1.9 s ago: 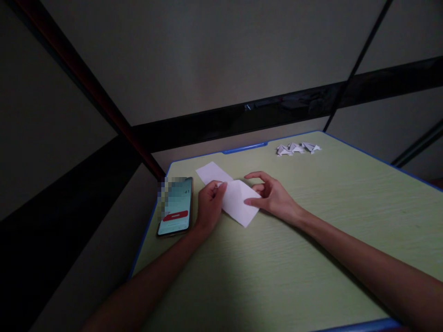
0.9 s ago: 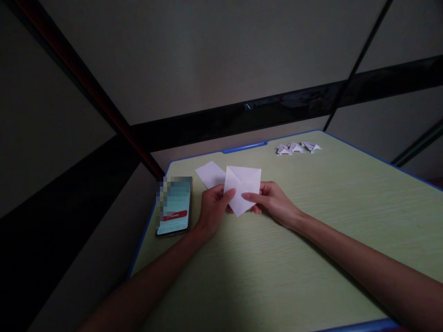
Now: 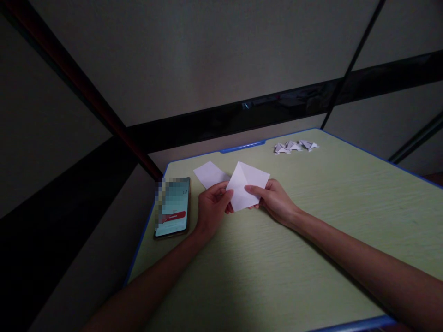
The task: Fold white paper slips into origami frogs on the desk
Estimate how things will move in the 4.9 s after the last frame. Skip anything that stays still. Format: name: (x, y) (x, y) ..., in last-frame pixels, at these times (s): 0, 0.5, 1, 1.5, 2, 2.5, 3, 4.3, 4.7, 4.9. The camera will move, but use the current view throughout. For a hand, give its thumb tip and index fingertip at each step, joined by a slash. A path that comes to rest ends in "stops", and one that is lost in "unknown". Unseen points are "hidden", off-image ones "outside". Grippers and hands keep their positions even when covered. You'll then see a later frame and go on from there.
creased white origami paper: (246, 184) (246, 193) (243, 198) (241, 199) (240, 201) (241, 201) (239, 203) (241, 206) (245, 213) (245, 214)
left hand: (234, 190)/(235, 184) (233, 192)/(234, 187) (234, 191)/(234, 193) (229, 190)/(232, 193) (228, 189)/(231, 191) (230, 189)/(232, 192) (227, 186)/(228, 197) (233, 190)/(235, 197) (241, 196)/(244, 197) (241, 197)/(243, 195)
right hand: (244, 189)/(245, 194) (251, 189)/(251, 187) (249, 192)/(243, 195) (252, 195)/(237, 190) (255, 203)/(237, 197) (254, 197)/(239, 191) (256, 204)/(237, 200) (249, 192)/(247, 197) (240, 204)/(253, 211) (240, 203)/(253, 211)

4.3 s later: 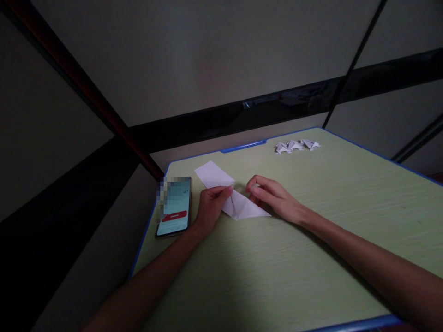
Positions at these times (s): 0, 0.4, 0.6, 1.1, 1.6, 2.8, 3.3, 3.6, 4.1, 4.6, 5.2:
creased white origami paper: (242, 206) (246, 213) (246, 213) (248, 215) (244, 214) (243, 206) (247, 208) (247, 209) (250, 213) (249, 212) (246, 204)
left hand: (234, 189)/(236, 196) (242, 196)/(245, 196) (242, 197)/(245, 194) (242, 197)/(244, 199) (235, 188)/(227, 204) (237, 190)/(235, 204) (246, 196)/(243, 204) (248, 200)/(245, 207) (252, 206)/(246, 215) (250, 202)/(243, 213) (243, 196)/(239, 205)
right hand: (250, 191)/(248, 196) (241, 203)/(254, 210) (241, 202)/(254, 211) (242, 203)/(258, 211) (238, 205)/(256, 211) (241, 196)/(239, 211) (244, 198)/(244, 209) (245, 198)/(247, 210) (243, 195)/(253, 205) (241, 196)/(254, 206) (245, 197)/(248, 196)

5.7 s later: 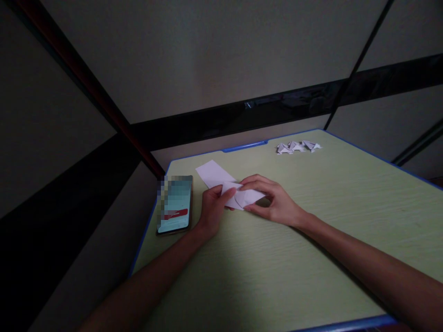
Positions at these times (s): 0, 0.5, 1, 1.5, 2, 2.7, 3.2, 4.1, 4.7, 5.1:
left hand: (237, 189)/(235, 196) (235, 188)/(236, 189) (239, 195)/(237, 195) (239, 197)/(241, 195) (238, 194)/(238, 195) (243, 197)/(243, 201) (233, 191)/(231, 198) (238, 189)/(240, 191) (243, 194)/(242, 198) (237, 189)/(237, 190)
right hand: (246, 207)/(239, 192) (257, 198)/(240, 194) (259, 195)/(246, 192) (253, 190)/(246, 192) (255, 193)/(245, 193) (250, 193)/(243, 196) (256, 202)/(237, 196) (256, 185)/(248, 180) (247, 195)/(249, 193) (247, 196)/(250, 196)

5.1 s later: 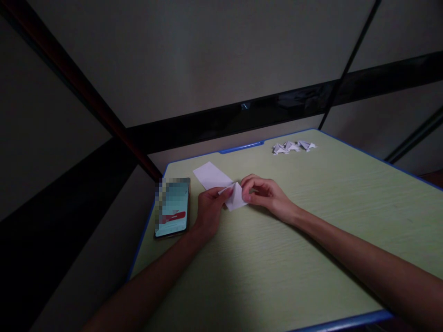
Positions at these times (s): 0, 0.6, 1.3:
creased white origami paper: (235, 196) (238, 199) (241, 202)
left hand: (233, 191)/(234, 191) (237, 195)/(237, 197) (243, 199)/(244, 202)

